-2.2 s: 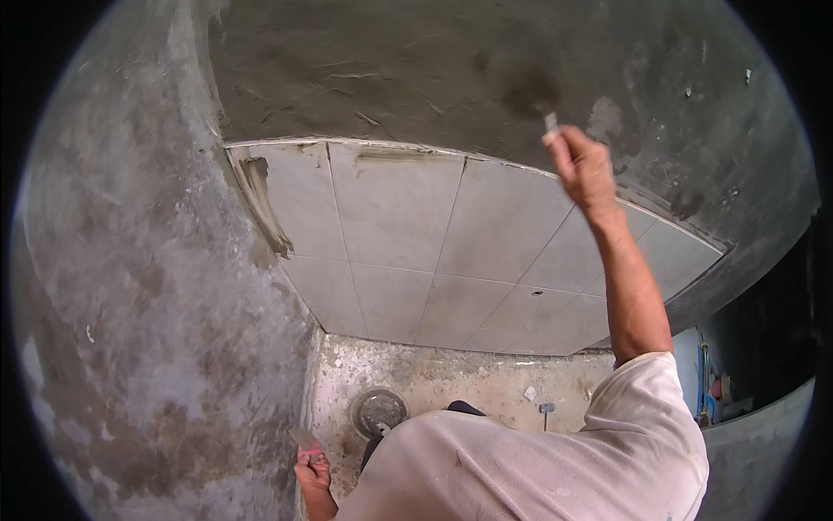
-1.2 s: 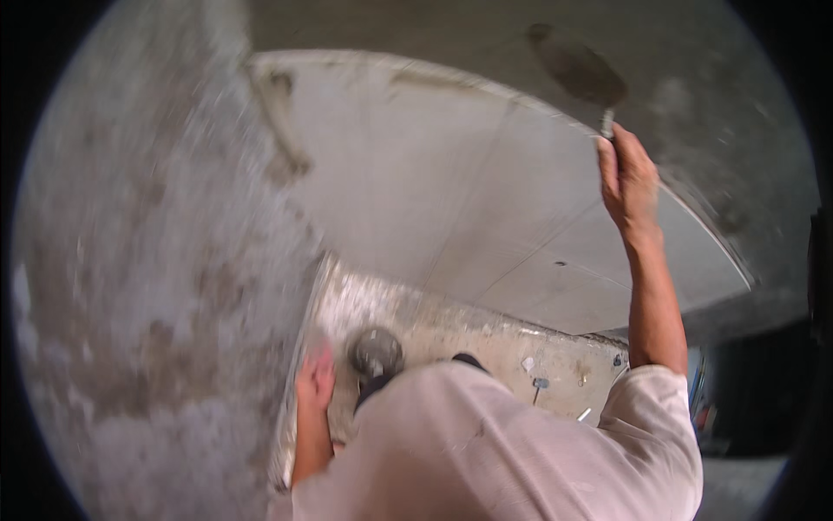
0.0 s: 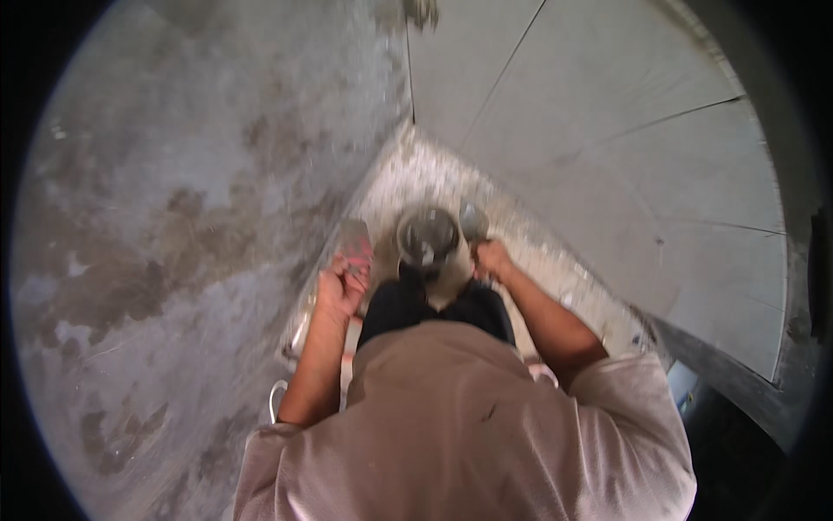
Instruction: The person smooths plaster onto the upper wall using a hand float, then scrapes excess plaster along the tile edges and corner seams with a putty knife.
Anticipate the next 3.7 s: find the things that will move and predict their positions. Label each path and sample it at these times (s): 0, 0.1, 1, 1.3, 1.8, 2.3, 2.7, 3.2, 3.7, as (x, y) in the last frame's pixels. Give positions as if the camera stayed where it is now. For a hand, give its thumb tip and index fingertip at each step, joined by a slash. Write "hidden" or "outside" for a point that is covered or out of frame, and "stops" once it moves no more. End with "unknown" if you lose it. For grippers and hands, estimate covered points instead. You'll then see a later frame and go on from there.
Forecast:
oval metal trowel with wooden handle: (474, 224) (468, 247) (456, 258) stops
small pink hand float: (354, 245) (350, 267) (542, 174) hidden hidden hidden hidden hidden hidden
left hand: (348, 262)/(351, 253) (343, 280)/(348, 272) (538, 199)/(531, 148) unknown
right hand: (472, 254)/(471, 265) (469, 255)/(467, 261) (544, 264)/(543, 260) (650, 280)/(649, 268) unknown

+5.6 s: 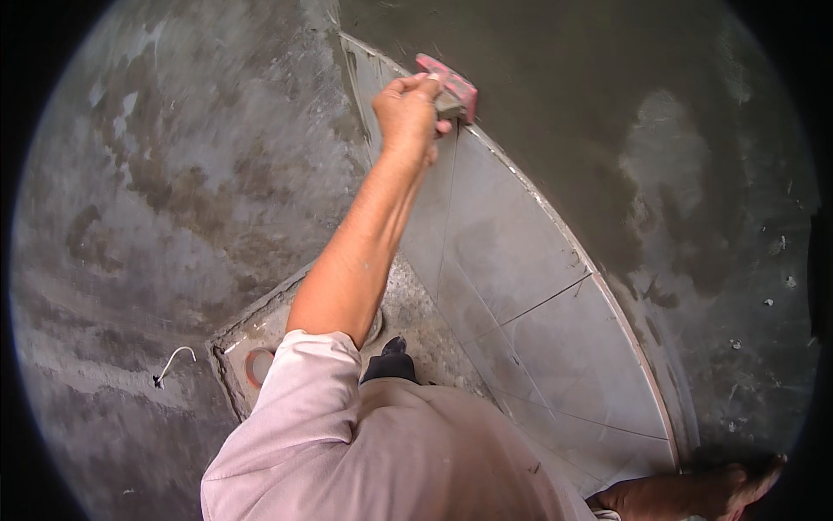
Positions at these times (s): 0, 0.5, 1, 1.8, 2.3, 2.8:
small pink hand float: (448, 89) (497, 139) (598, 255) (395, 85) (416, 129) (507, 294)
left hand: (436, 76)/(430, 79) (489, 138)/(472, 125) (591, 251)/(584, 218) (382, 86)/(384, 77) (407, 113)/(424, 106) (505, 258)/(527, 247)

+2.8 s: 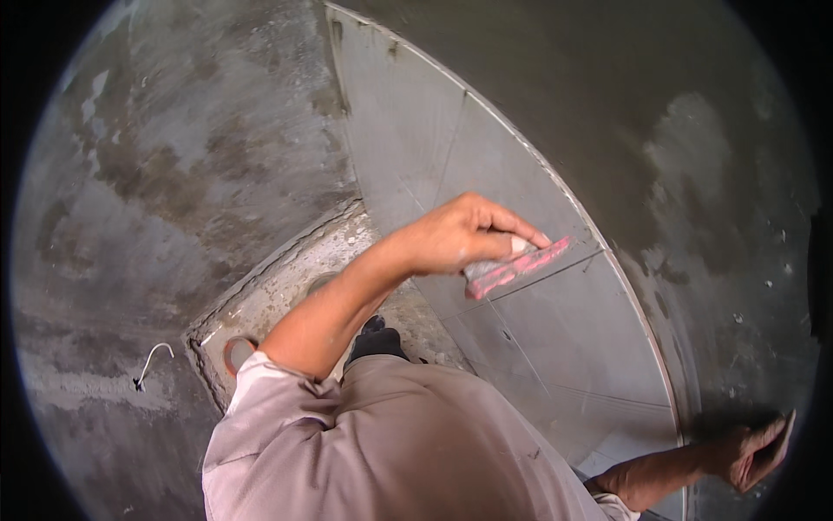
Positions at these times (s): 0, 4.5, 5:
small pink hand float: (517, 268) (344, 107) (353, 179)
left hand: (516, 232)/(535, 221) (335, 118)/(342, 96) (346, 182)/(354, 168)

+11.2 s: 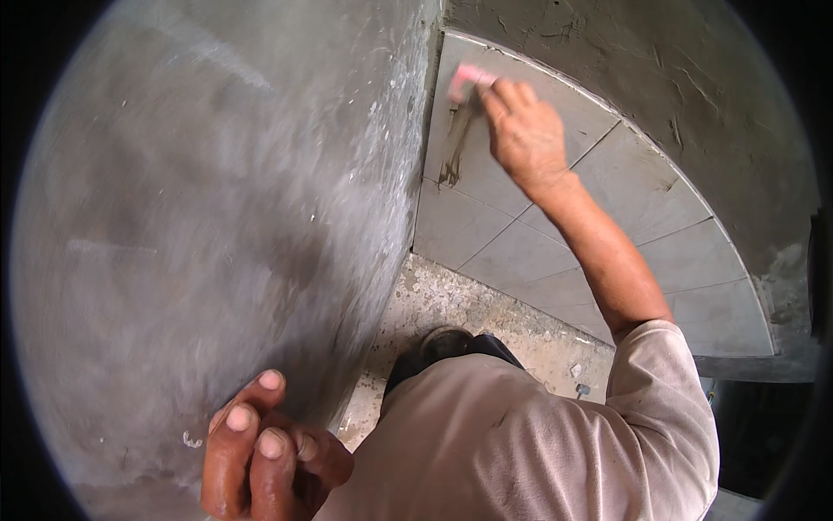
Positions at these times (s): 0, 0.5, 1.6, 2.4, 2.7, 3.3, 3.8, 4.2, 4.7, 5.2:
small pink hand float: (471, 86) (452, 115) (607, 238) (742, 199) (781, 152) (709, 29) hidden hidden outside hidden
left hand: (287, 436)/(270, 434) (281, 436)/(259, 431) (254, 397)/(236, 404) (215, 290)/(186, 302) (224, 295)/(203, 297) (254, 318)/(241, 319) (257, 327)/(243, 329) (263, 350)/(248, 353) (258, 338)/(241, 343) (272, 351)/(246, 361)
right hand: (495, 112)/(490, 93) (475, 136)/(469, 123) (618, 254)/(604, 226) (738, 220)/(755, 211) (777, 178)/(796, 175) (719, 63)/(733, 56) unknown

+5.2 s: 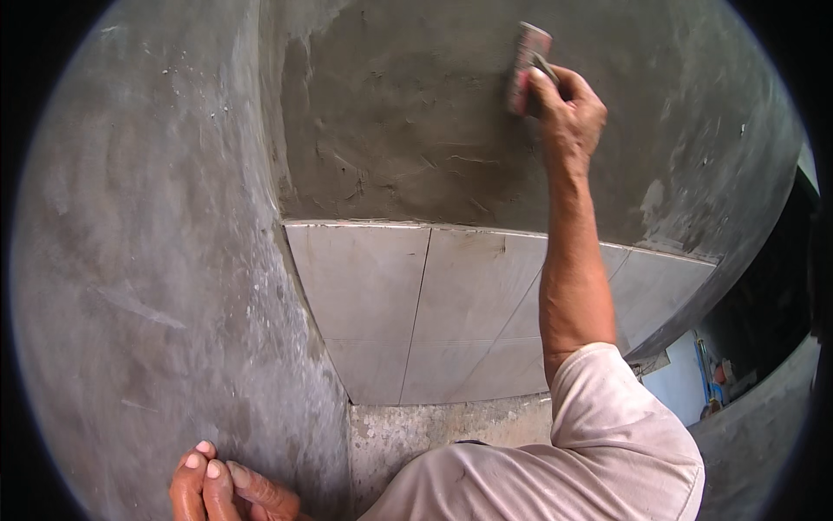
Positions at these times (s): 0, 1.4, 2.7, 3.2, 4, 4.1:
small pink hand float: (528, 69) (615, 119) (396, 106) (502, 109) (364, 143) (353, 174)
left hand: (222, 460)/(208, 460) (213, 474)/(202, 470) (208, 455)/(194, 453) (202, 447)/(189, 445) (213, 469)/(203, 463) (211, 470)/(200, 462)
right hand: (535, 72)/(543, 71) (622, 119)/(622, 115) (427, 115)/(426, 104) (518, 112)/(520, 100) (412, 139)/(419, 127) (378, 197)/(377, 186)

